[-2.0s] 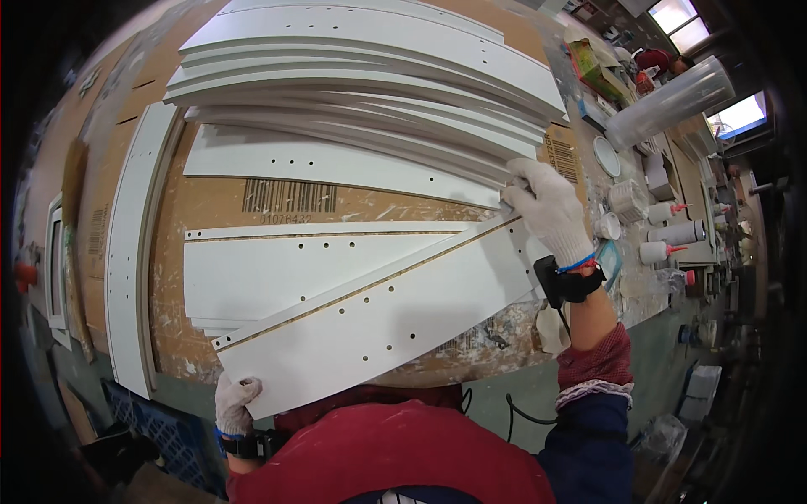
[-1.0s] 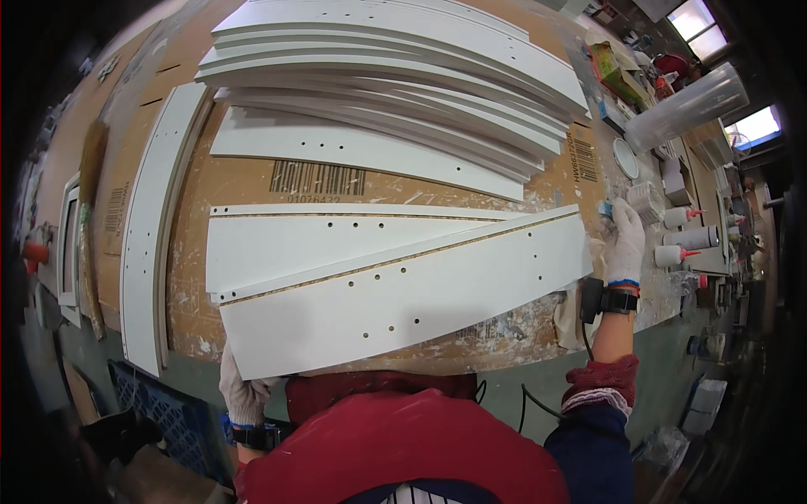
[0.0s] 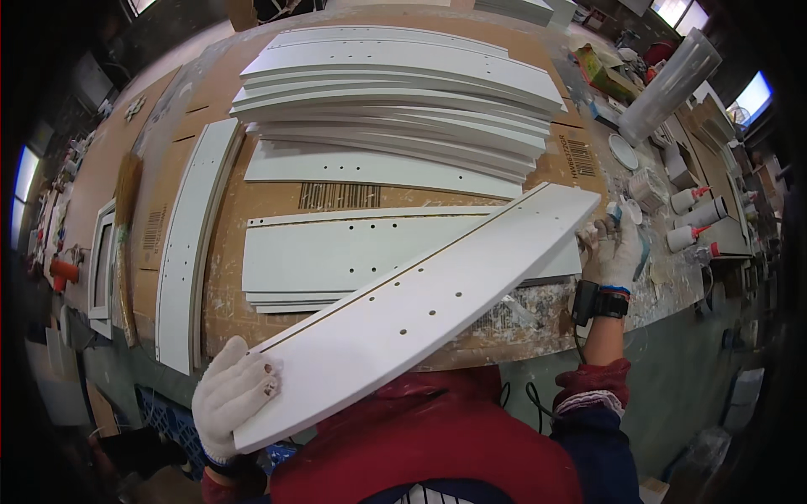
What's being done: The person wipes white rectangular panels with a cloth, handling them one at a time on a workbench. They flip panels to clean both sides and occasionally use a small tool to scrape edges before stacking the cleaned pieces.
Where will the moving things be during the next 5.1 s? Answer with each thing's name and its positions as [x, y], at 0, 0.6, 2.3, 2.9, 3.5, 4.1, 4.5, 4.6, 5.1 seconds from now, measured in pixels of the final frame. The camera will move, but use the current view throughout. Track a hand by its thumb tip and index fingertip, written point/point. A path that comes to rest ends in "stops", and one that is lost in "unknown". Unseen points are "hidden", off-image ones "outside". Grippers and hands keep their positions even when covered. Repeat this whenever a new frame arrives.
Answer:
white drilled panel: [422, 309] [378, 278] [376, 301] [383, 269] [393, 264] stops
cream wiping cloth: [593, 252] [593, 252] [593, 252] [615, 273] [426, 315] [427, 259] [513, 221] [521, 216] [288, 329]
small blue sanding pad: [614, 214] [595, 220] [552, 306] [563, 295] stops
left hand: [273, 393]/[268, 378] [226, 398]/[236, 377] [227, 398]/[243, 389] [270, 341]/[285, 336] [278, 337]/[293, 331] [280, 333]/[292, 328] [282, 333]/[293, 328] [283, 334]/[293, 329] [277, 341]/[286, 335]
right hand: [625, 213]/[620, 209] [605, 219]/[600, 210] [565, 295]/[563, 285] [579, 262]/[593, 242] [387, 305]/[375, 291] [394, 279]/[383, 247] [489, 197]/[497, 172] [489, 202]/[492, 178] [310, 358]/[291, 333]

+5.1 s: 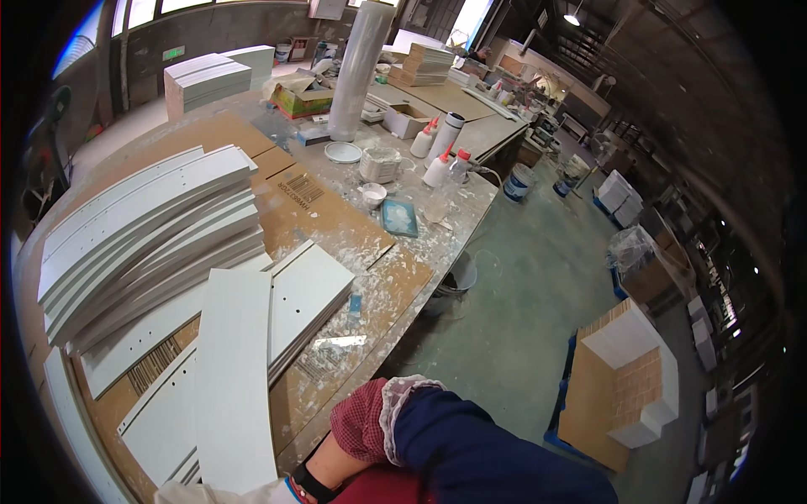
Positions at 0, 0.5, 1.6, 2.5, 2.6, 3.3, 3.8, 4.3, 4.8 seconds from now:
white drilled panel: [232, 391] [250, 410] [244, 495] [246, 456] [246, 437] [254, 434] [257, 426] [255, 448] [245, 453]
cream wiping cloth: [214, 494] [260, 272] [190, 357] outside outside [196, 342] [211, 268] [190, 343] outside
left hand: outside/[223, 501] outside outside outside outside outside outside outside outside
right hand: [248, 502]/[218, 496] [246, 284]/[244, 269] [223, 341]/[208, 322] outside outside [227, 343]/[204, 330] [261, 257]/[247, 245] [223, 381]/[199, 369] outside

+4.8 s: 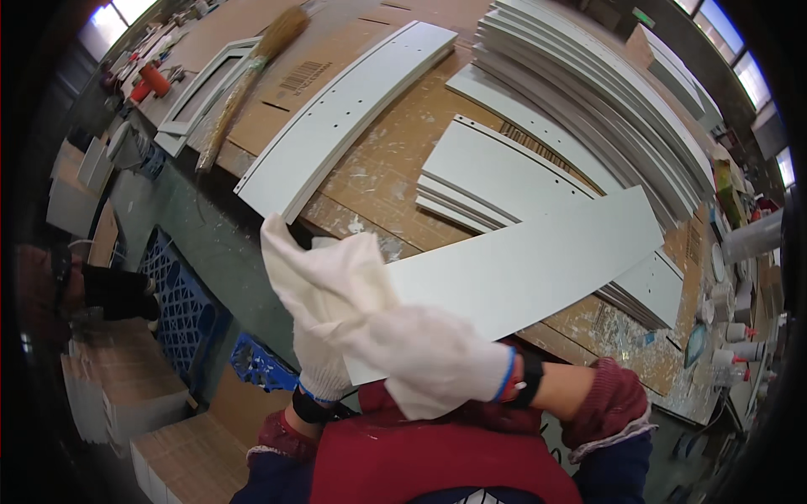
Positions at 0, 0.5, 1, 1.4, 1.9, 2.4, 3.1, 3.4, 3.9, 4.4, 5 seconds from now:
white drilled panel: [523, 275] [532, 276] [641, 252] [615, 261] [604, 260] [548, 315] [416, 250] [362, 159] [279, 6] [284, 45] [287, 76]
cream wiping cloth: [347, 296] [570, 211] [415, 268] [638, 194] [666, 220] [667, 232] stops
left hand: [283, 296]/[338, 266] [361, 310]/[372, 294] [340, 314]/[352, 298] [301, 316]/[308, 305] [272, 322]/[276, 309] [239, 357]/[235, 316] [231, 323]/[245, 302] [241, 316]/[252, 305] [229, 218]/[241, 206] [242, 197]/[252, 191] [296, 206]/[247, 179]
right hand: [394, 351]/[367, 332] [625, 212]/[619, 194] [424, 328]/[408, 311] [654, 247]/[653, 231] [690, 239]/[694, 225] [676, 252]/[639, 253] [597, 214]/[577, 199] [463, 154]/[445, 144] [490, 240]/[472, 230] [510, 258]/[493, 245] [524, 275]/[511, 267]

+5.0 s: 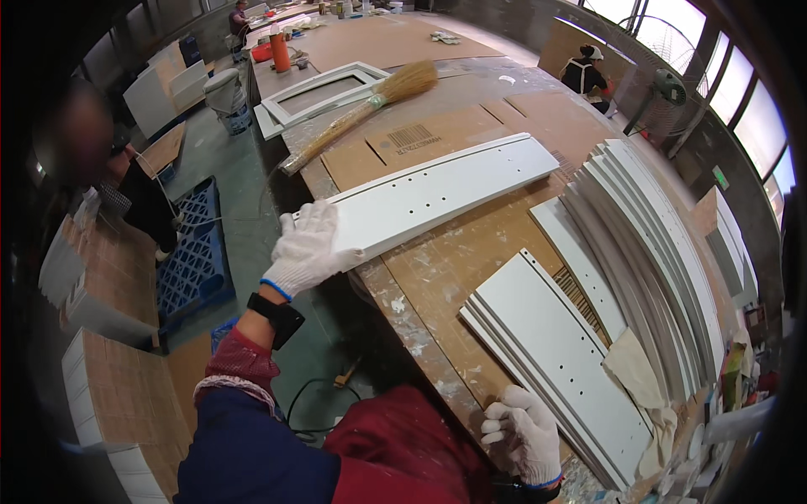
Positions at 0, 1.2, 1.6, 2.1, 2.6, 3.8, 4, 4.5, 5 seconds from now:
cream wiping cloth: [643, 391] [643, 391] [630, 366] [688, 416] [612, 396] [567, 369] [625, 433] [639, 443] [512, 286]
left hand: [356, 256]/[325, 207] [424, 272]/[412, 228] [498, 292]/[495, 258] [489, 283]/[479, 254] [498, 282]/[494, 251] [490, 281]/[486, 251] [490, 283]/[485, 253] [487, 313]/[477, 272] [473, 335]/[466, 289]
right hand: [519, 408]/[511, 396] [631, 433]/[639, 416] [643, 402]/[660, 403] [714, 433]/[719, 424] [577, 399]/[601, 373] [523, 374]/[536, 350] [591, 437]/[599, 415] [635, 432]/[648, 414] [452, 277]/[461, 267]

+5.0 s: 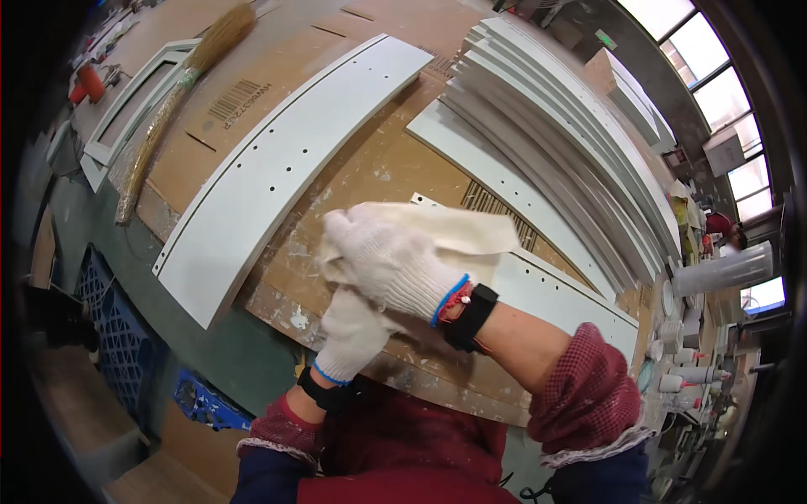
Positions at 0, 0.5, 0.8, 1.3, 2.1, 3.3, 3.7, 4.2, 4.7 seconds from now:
white drilled panel: [523, 287] [510, 284] [503, 285] [498, 327] [553, 336] [436, 346] [437, 357] [474, 340] [464, 367]
cream wiping cloth: [416, 239] [571, 334] [605, 351] [611, 345] [420, 350] [519, 319] [608, 286] [622, 278] [658, 302]
left hand: [397, 309]/[363, 259] [400, 316]/[381, 253] [403, 312]/[372, 255] [363, 345]/[357, 323] [425, 389]/[429, 359] [265, 392]/[266, 387] [296, 401]/[300, 392] [314, 378]/[314, 362] [307, 433]/[300, 420]
right hand: [338, 262]/[344, 242] [609, 332]/[615, 297] [634, 334]/[627, 329] [637, 329]/[636, 316] [400, 342]/[386, 312] [533, 350]/[544, 314] [609, 292]/[609, 275] [618, 279]/[619, 265] [664, 312]/[665, 289]

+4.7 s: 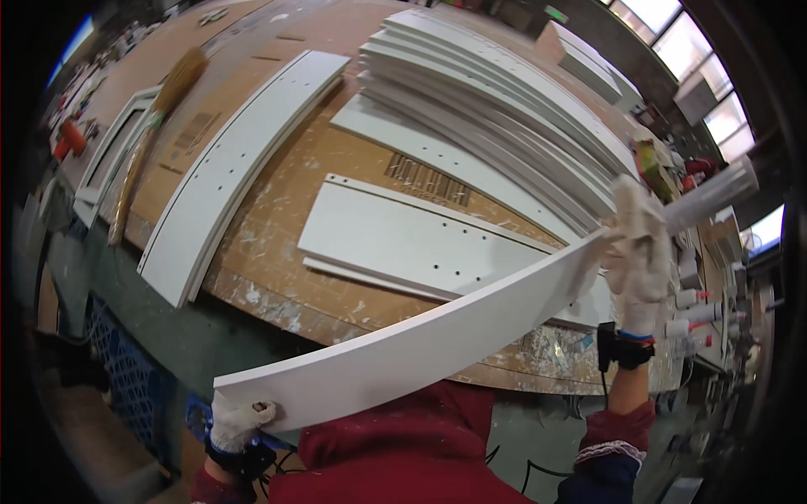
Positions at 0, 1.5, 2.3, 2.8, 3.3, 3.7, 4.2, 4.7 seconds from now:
white drilled panel: [441, 343] [433, 331] [445, 338] [475, 311] [432, 307] [421, 307] [420, 309] [422, 315]
cream wiping cloth: [630, 239] [532, 263] [553, 261] [351, 205] [453, 157] stops
thin metal scraper blade: hidden hidden hidden [567, 349] [567, 349] [567, 350] [582, 306] [600, 267]
left hand: [271, 403]/[265, 392] [272, 358]/[301, 343] [265, 348]/[335, 334] [295, 359]/[315, 339] [237, 352]/[256, 341] [212, 353]/[233, 344] [215, 354]/[224, 339] [210, 347]/[223, 338]
right hand: [630, 238]/[625, 215] [525, 295]/[521, 266] [532, 309]/[530, 283] [437, 312]/[453, 230] [553, 358]/[563, 347] [543, 359]/[548, 358] [552, 331]/[554, 329] [585, 283]/[589, 284]

